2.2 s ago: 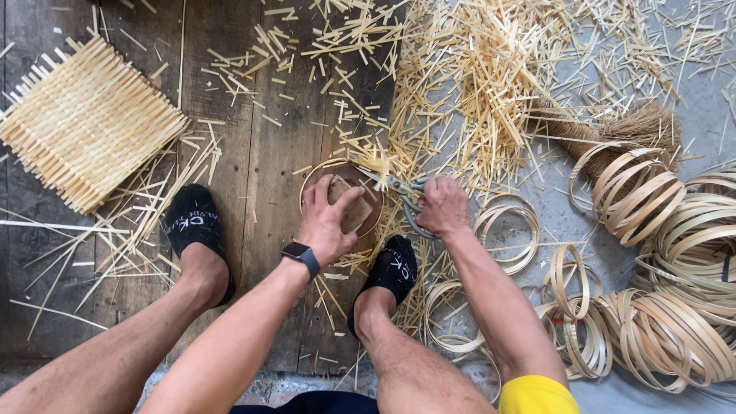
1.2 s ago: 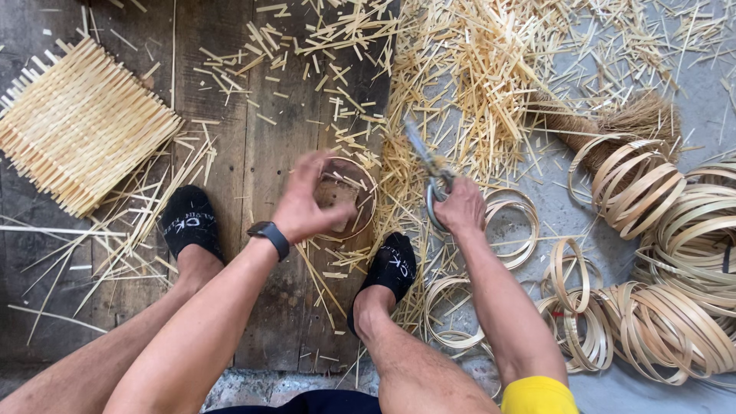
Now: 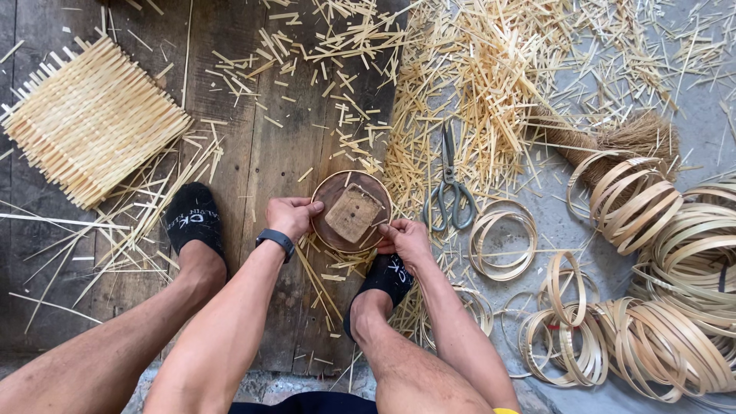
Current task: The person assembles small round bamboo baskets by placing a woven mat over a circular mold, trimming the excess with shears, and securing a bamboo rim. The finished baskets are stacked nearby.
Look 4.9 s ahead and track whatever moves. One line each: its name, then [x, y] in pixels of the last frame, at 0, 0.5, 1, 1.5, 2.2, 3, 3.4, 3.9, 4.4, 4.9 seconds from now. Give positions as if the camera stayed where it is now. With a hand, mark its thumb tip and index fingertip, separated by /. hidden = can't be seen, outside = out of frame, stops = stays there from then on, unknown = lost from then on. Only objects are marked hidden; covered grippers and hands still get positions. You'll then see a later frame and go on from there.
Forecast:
round wooden mold with block handle: [351, 212] [351, 203] [370, 223] [396, 224] [397, 230] [316, 214] [316, 214] hidden hidden hidden
small round bamboo basket: [351, 214] [351, 205] [360, 202] [306, 198] [164, 16] [178, 13] stops
woven bamboo mat / basket body: [95, 120] [95, 120] [95, 120] [95, 120] [95, 120] [37, 112] [203, 119] [317, 198] [314, 187] [325, 193]
left hand: [320, 203]/[311, 201] [325, 213]/[329, 212] [356, 199]/[359, 186] [323, 198]/[295, 167] [188, 77]/[201, 62] [1, 159]/[9, 163] [211, 184]/[216, 173] [279, 201]/[246, 174] [279, 187]/[250, 164] [219, 152]/[175, 124]
right hand: [382, 225]/[382, 229] [371, 225]/[370, 227] [365, 217]/[361, 207] [418, 233]/[406, 213] [430, 240]/[423, 221] [379, 228]/[379, 213] [374, 206]/[360, 206] [361, 209]/[368, 197] [437, 205]/[450, 197] [503, 240]/[502, 237]

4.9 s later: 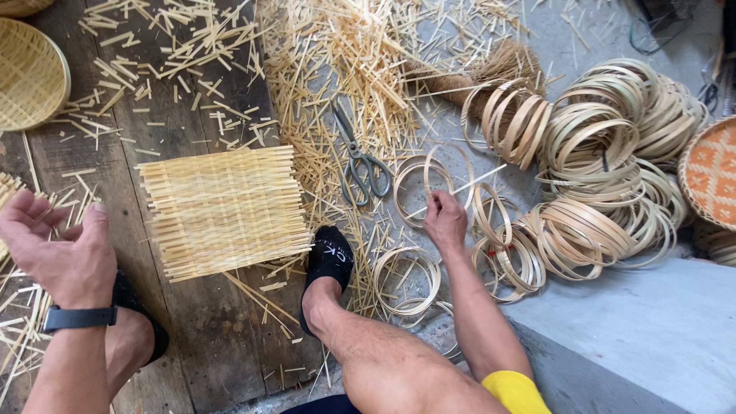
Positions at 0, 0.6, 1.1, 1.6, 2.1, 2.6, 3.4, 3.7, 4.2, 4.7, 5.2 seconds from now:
woven bamboo mat / basket body: [225, 212] [225, 212] [225, 212] [225, 212] [225, 212] [225, 212] [225, 212] [225, 212] [221, 196] [235, 180] [235, 193]
thin bamboo rim ring: [449, 178] [355, 309] [295, 254] [255, 244] [237, 209] [255, 192] [256, 190] [255, 190] [249, 186] [258, 185] [256, 198]
left hand: [104, 207]/[39, 193] [276, 154]/[294, 233] [202, 186]/[244, 214] [190, 182]/[193, 211] [153, 173]/[175, 194] [205, 193]/[198, 187] [208, 196]/[199, 190] [206, 196]/[197, 189] [218, 157]/[214, 147] [238, 146]/[242, 144] [234, 147]/[237, 148]
right hand: [429, 202]/[428, 199] [302, 242]/[299, 229] [280, 204]/[287, 186] [300, 173]/[291, 201] [301, 168]/[286, 179] [298, 174]/[298, 163] [296, 172]/[299, 162] [295, 172]/[299, 164] [258, 239]/[243, 159] [254, 240]/[236, 180] [258, 140]/[268, 165]

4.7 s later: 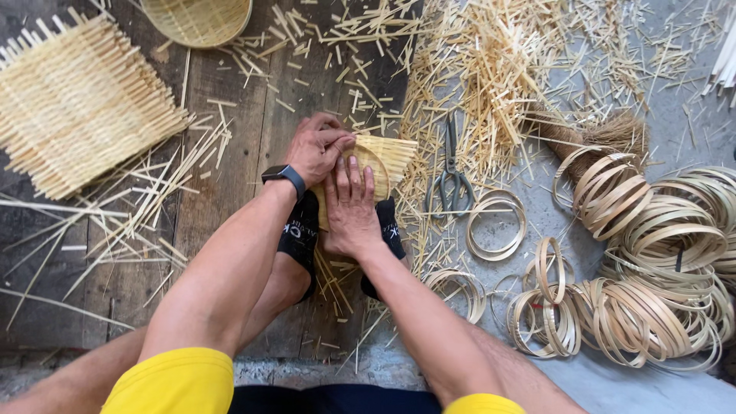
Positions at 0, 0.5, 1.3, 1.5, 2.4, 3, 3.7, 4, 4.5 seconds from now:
large metal shears: [450, 173] [450, 173] [450, 173] [456, 199] [442, 212] [430, 198] [430, 213] [440, 206] [440, 201]
round wooden mold with block handle: hidden hidden [343, 215] [345, 208] [359, 194] [366, 196] [362, 197] [362, 196] [362, 208]
woven bamboo mat / basket body: [354, 178] [339, 190] [345, 218] [344, 210] [356, 192] [364, 193] [361, 192] [362, 191] [362, 204]
left hand: [350, 141]/[351, 138] [344, 138]/[342, 139] [353, 240]/[332, 198] [367, 229]/[340, 171] [377, 225]/[369, 176] [379, 227]/[382, 182] [380, 224]/[380, 182] [379, 224]/[381, 183] [361, 239]/[383, 202]
right hand: [324, 230]/[334, 171] [363, 138]/[357, 162] [433, 223]/[450, 211] [425, 219]/[444, 208] [412, 227]/[438, 219] [414, 217]/[435, 209] [413, 230]/[432, 227] [414, 219]/[438, 214] [418, 211]/[436, 208]

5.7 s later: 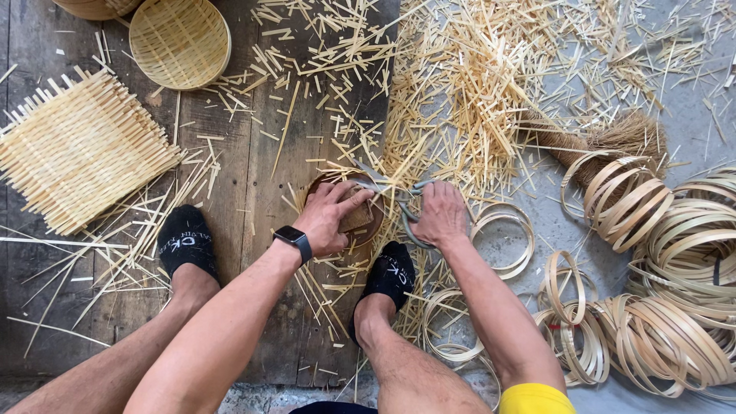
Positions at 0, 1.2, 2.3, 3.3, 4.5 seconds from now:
large metal shears: [403, 192] [411, 187] [397, 179] [442, 139] [442, 139]
round wooden mold with block handle: [347, 210] [337, 197] [337, 194] [326, 193] [326, 162]
woven bamboo mat / basket body: [346, 209] [335, 196] [336, 194] [326, 193] [327, 167]
left hand: [338, 236]/[371, 188] [359, 220]/[331, 163] [334, 227]/[347, 173] [334, 149]/[325, 148] [301, 183]/[306, 184]
right hand: [415, 211]/[432, 200] [425, 200]/[440, 199] [414, 192]/[426, 186] [360, 176]/[361, 176] [357, 183]/[352, 188]

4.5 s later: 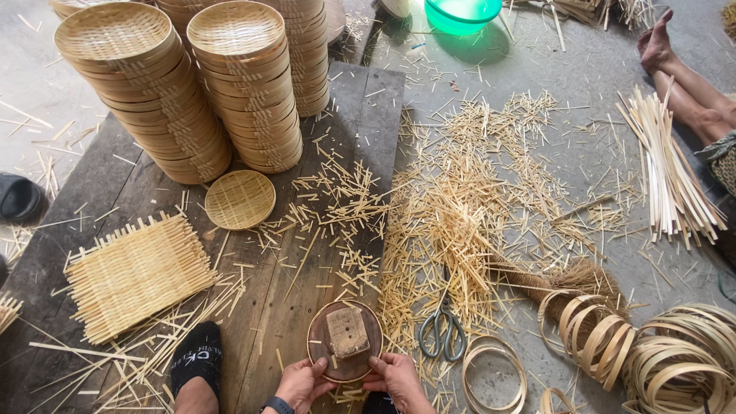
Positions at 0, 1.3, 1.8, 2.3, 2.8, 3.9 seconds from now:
round wooden mold with block handle: [346, 337] [360, 335] [347, 345] [372, 376] [359, 378] [371, 394]
woven bamboo mat / basket body: [346, 342] [351, 326] [326, 335] [311, 331] [316, 318] [231, 202]
left hand: [322, 357]/[326, 360] [349, 312]/[352, 307] [327, 302]/[330, 304] [277, 311]/[278, 317] [294, 353]/[306, 326] [243, 233]/[252, 224]
right hand: [371, 356]/[367, 362] [347, 350]/[371, 330] [343, 360]/[367, 336] [380, 386]/[386, 368] [365, 387]/[375, 367] [383, 404]/[392, 378]

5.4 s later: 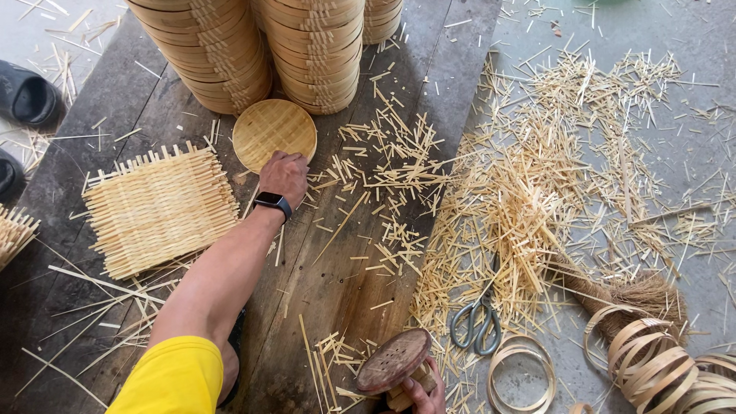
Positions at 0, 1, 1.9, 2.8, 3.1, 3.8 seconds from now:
round wooden mold with block handle: [394, 365] [397, 368] [382, 325] [372, 319] stops
woven bamboo mat / basket body: [274, 136] [275, 140] [282, 146] [290, 146] [290, 153] [301, 137]
square woven bamboo mat: [161, 212] [161, 212] [161, 212] [161, 212] [161, 212] [185, 191]
left hand: [298, 166]/[301, 175] [283, 175]/[289, 172] [357, 303]/[357, 297] [255, 155]/[249, 142] [256, 157]/[244, 143] [186, 209]/[195, 210]
right hand: [410, 382]/[413, 352] [413, 384]/[417, 354] [424, 333]/[400, 314] [323, 156]/[340, 143] [322, 160]/[332, 148] [497, 400]/[500, 388]

